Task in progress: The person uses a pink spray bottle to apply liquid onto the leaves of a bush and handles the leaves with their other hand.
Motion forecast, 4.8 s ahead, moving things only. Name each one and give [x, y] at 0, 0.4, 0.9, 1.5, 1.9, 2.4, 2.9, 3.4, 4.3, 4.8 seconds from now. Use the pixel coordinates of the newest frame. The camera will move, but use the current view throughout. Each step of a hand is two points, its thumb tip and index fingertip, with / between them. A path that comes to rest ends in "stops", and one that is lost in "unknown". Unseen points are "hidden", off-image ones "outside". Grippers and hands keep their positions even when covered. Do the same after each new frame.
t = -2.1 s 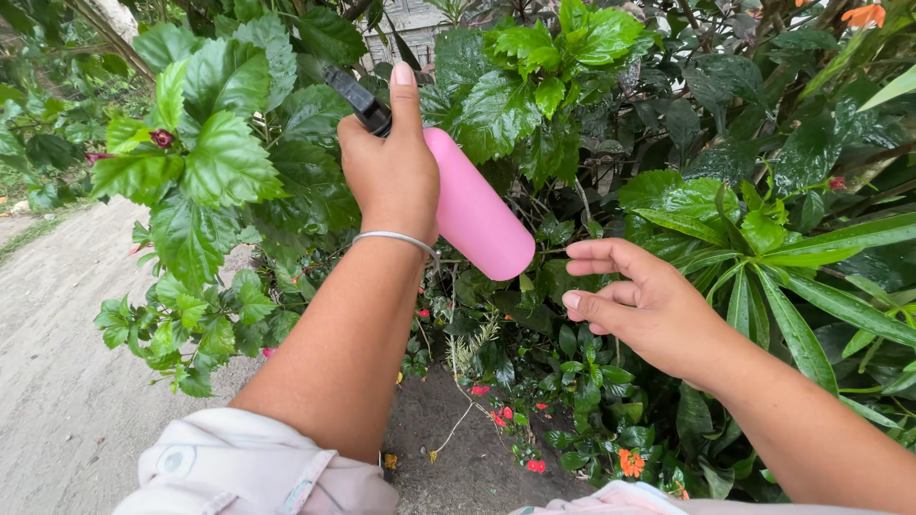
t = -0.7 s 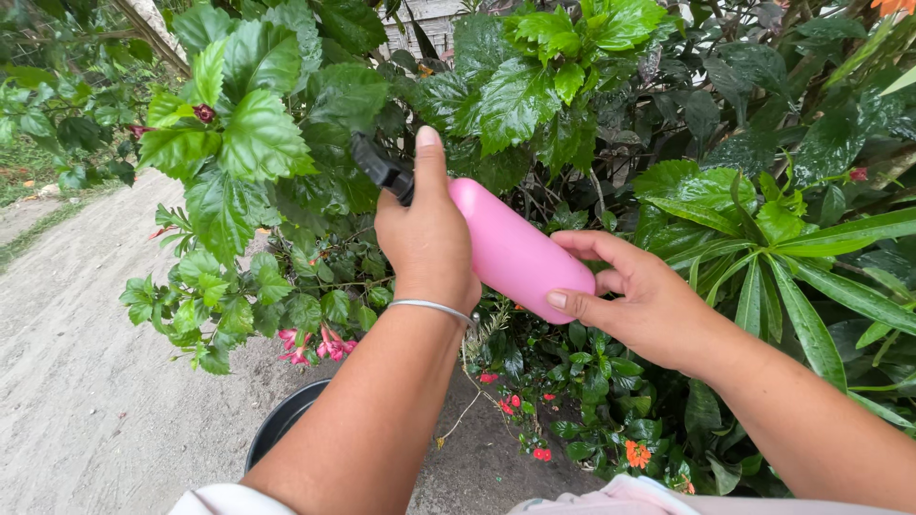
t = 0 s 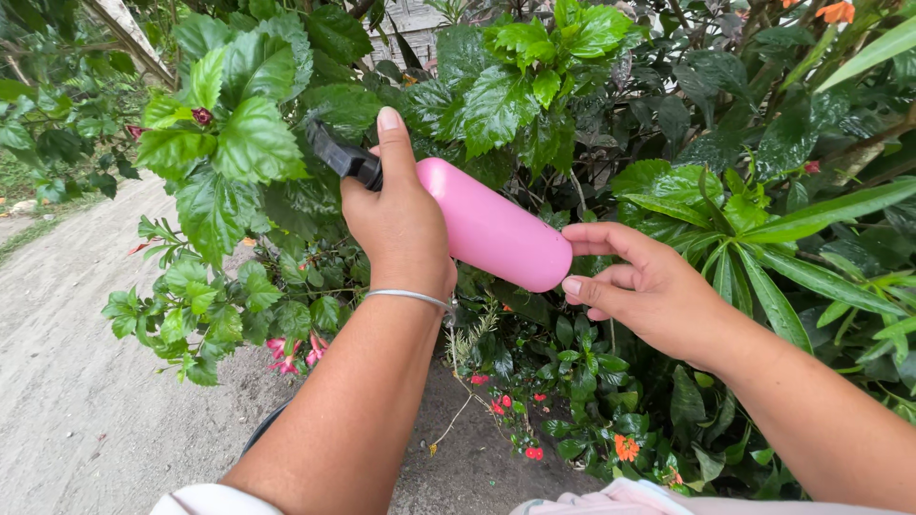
pink spray bottle: [472, 219] [501, 255] [496, 294] [502, 272] [569, 301] [588, 334] [599, 182] [578, 178] [671, 157] [664, 178]
left hand: [381, 116]/[396, 147] [463, 151]/[458, 173] [485, 192]/[474, 206] [504, 175]/[487, 178] [584, 200]/[558, 190] [645, 253]/[624, 232] [560, 204]/[564, 197] [529, 208]/[532, 206] [526, 212]/[532, 207] [533, 197]/[539, 193]
right hand: [573, 285]/[563, 237] [592, 296]/[582, 257] [588, 301]/[575, 266] [585, 273]/[574, 228] [546, 267]/[538, 186] [575, 277]/[566, 252] [589, 98]/[581, 69] [563, 89]/[556, 57] [686, 52]/[681, 56] [665, 81]/[659, 80]

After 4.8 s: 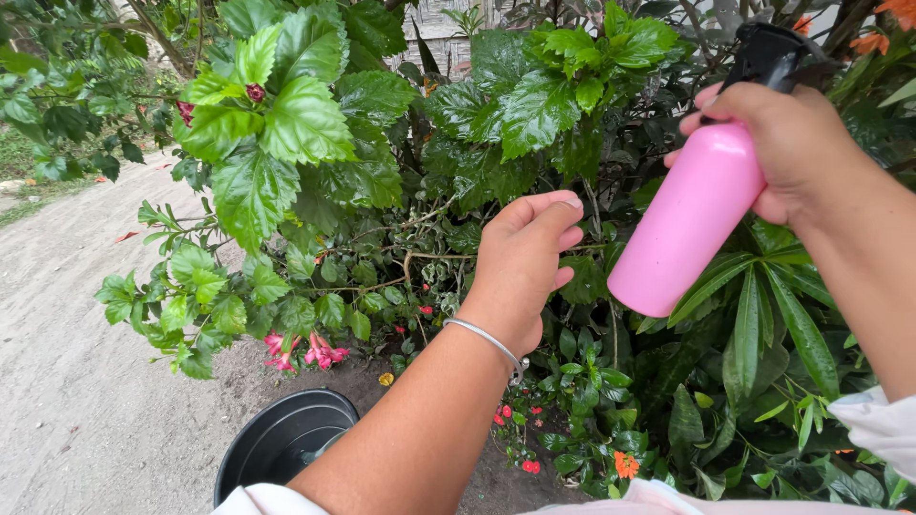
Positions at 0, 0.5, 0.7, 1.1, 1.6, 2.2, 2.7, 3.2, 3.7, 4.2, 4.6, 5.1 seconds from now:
pink spray bottle: [700, 197] [713, 212] [707, 209] [682, 189] [713, 138] [699, 147] [707, 151] [701, 122] [696, 102] [683, 90] [701, 86] [726, 104]
left hand: [574, 206]/[576, 203] [589, 198]/[595, 193] [583, 197]/[590, 191] [576, 166]/[586, 160] [562, 148]/[575, 143] [507, 166]/[523, 160] [513, 187]/[529, 180] [595, 140]/[605, 134] [600, 140]/[606, 134] [576, 151]/[581, 146] [586, 152]/[591, 148] [606, 159]/[610, 154]
right hand: [711, 102]/[702, 101] [704, 122]/[698, 114] [698, 123]/[695, 105] [663, 95]/[655, 83] [717, 33]/[712, 23] [710, 51]/[723, 51] [728, 53]/[729, 59] [709, 31]/[709, 22] [689, 20]/[689, 3] [687, 4]/outside outside [751, 14]/[764, 15]

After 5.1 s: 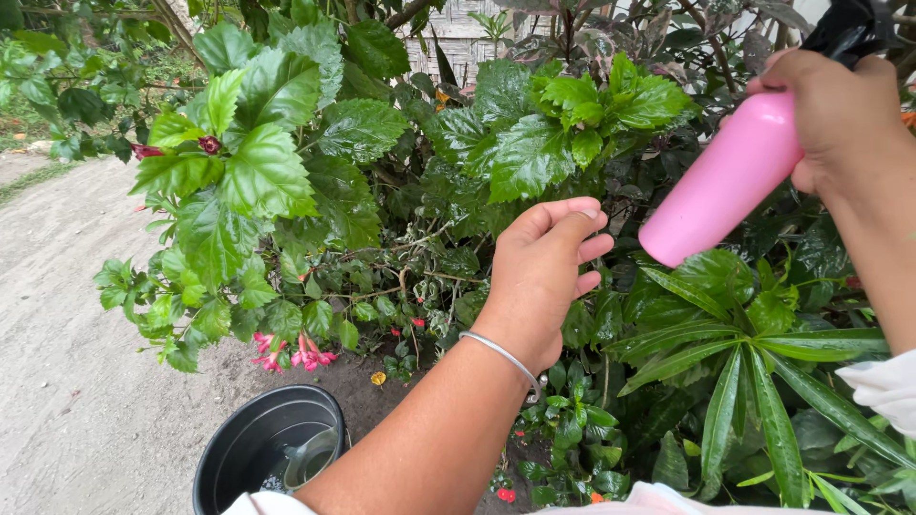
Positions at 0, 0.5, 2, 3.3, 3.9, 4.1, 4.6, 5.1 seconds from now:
pink spray bottle: [737, 162] [743, 193] [729, 243] [758, 203] [657, 263] [601, 277] [504, 315] [460, 257]
left hand: [588, 217]/[596, 209] [591, 231]/[602, 221] [593, 235]/[603, 227] [585, 228]/[593, 219] [695, 283]/[621, 184] [662, 258]/[603, 175] [519, 230]/[510, 227] [480, 145]/[454, 156]
right hand: [775, 71]/[791, 72] [794, 106]/[811, 101] [734, 160]/[711, 145] [733, 129]/[716, 114] [633, 166]/[647, 155] [570, 207]/[588, 155] [553, 254]/[526, 223] [617, 235]/[595, 225]

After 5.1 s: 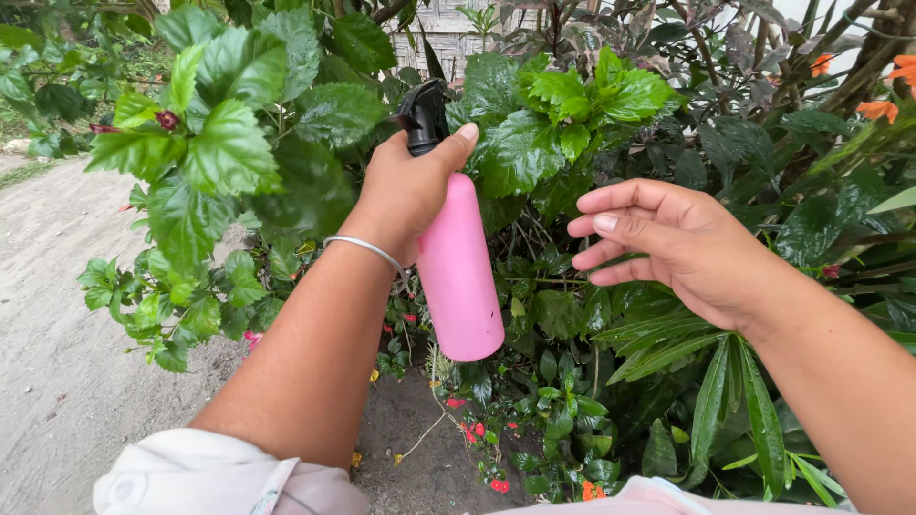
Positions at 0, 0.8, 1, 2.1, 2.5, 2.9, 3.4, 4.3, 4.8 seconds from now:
pink spray bottle: [452, 246] [483, 191] [481, 197] [444, 281] [547, 273] [620, 278] [672, 277] [623, 253] [643, 253]
left hand: [470, 131]/[444, 144] [481, 41]/[475, 93] [483, 50]/[476, 97] [436, 159]/[429, 194] [585, 140]/[564, 154] [671, 203]/[684, 174] [607, 126]/[601, 62] [440, 115]/[425, 117] [474, 185]/[458, 181]
right hand: [608, 218]/[586, 210] [633, 204]/[608, 197] [631, 209]/[607, 201] [594, 230]/[573, 221] [549, 236]/[540, 178] [633, 210]/[629, 184] [686, 202]/[673, 163] [594, 177]/[593, 164] [597, 182]/[598, 163]

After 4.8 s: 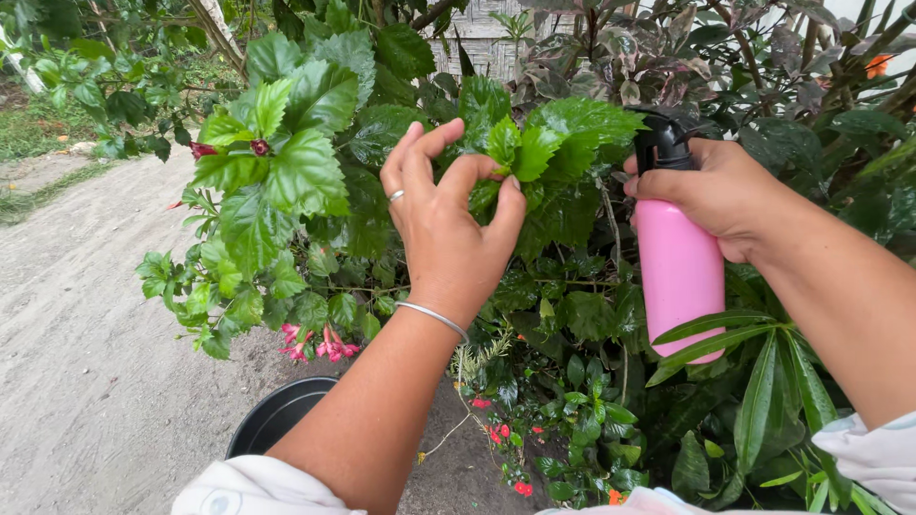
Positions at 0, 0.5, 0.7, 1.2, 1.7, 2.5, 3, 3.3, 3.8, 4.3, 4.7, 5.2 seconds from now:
pink spray bottle: [678, 260] [713, 250] [717, 251] [714, 233] [713, 266] [563, 377] outside outside outside outside outside outside
left hand: [508, 188]/[492, 184] [548, 215]/[531, 202] [556, 221]/[540, 206] [570, 237]/[556, 223] [606, 262]/[604, 196] [501, 302]/[501, 273] [534, 418]/[538, 400] outside outside outside outside outside
right hand: [633, 188]/[634, 168] [669, 177]/[673, 158] [669, 174]/[674, 158] [701, 158]/[700, 132] [721, 181]/[734, 144] [574, 296]/[588, 249] [675, 429]/[691, 406] outside outside outside outside outside

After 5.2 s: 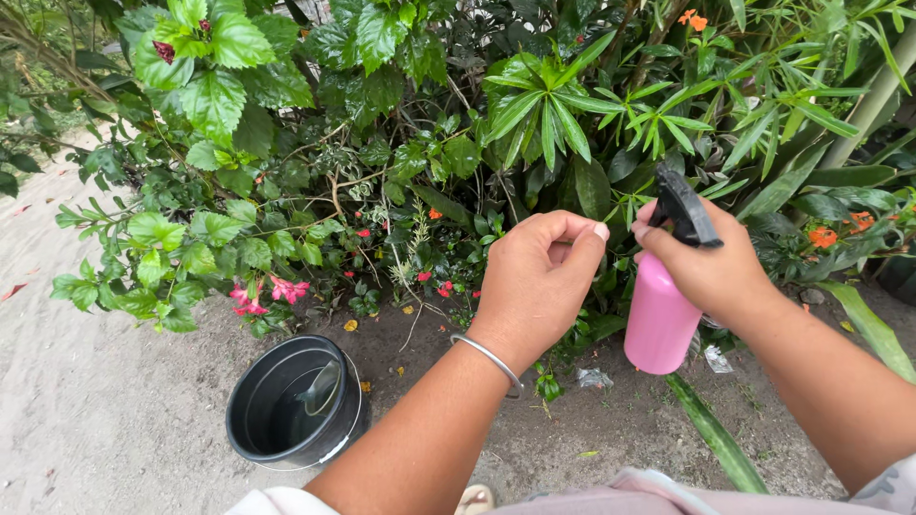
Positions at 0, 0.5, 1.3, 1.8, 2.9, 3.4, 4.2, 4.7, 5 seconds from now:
pink spray bottle: [667, 295] [573, 295] [493, 262] [466, 259] [318, 177] [261, 169] [252, 184] [259, 184] [269, 193]
left hand: [600, 231]/[601, 241] [476, 198]/[484, 232] [369, 172]/[383, 203] [349, 177]/[360, 180] [319, 179]/[282, 126] [231, 141]/[208, 121] [138, 93]/[188, 113] [149, 86]/[211, 115] [166, 111]/[208, 130]
right hand: [641, 232]/[644, 220] [543, 238]/[549, 220] [465, 210]/[462, 197] [433, 214]/[426, 198] [273, 118]/[271, 105] [281, 181]/[289, 160] [292, 240]/[297, 193] [304, 242]/[302, 194] [308, 245]/[307, 200]

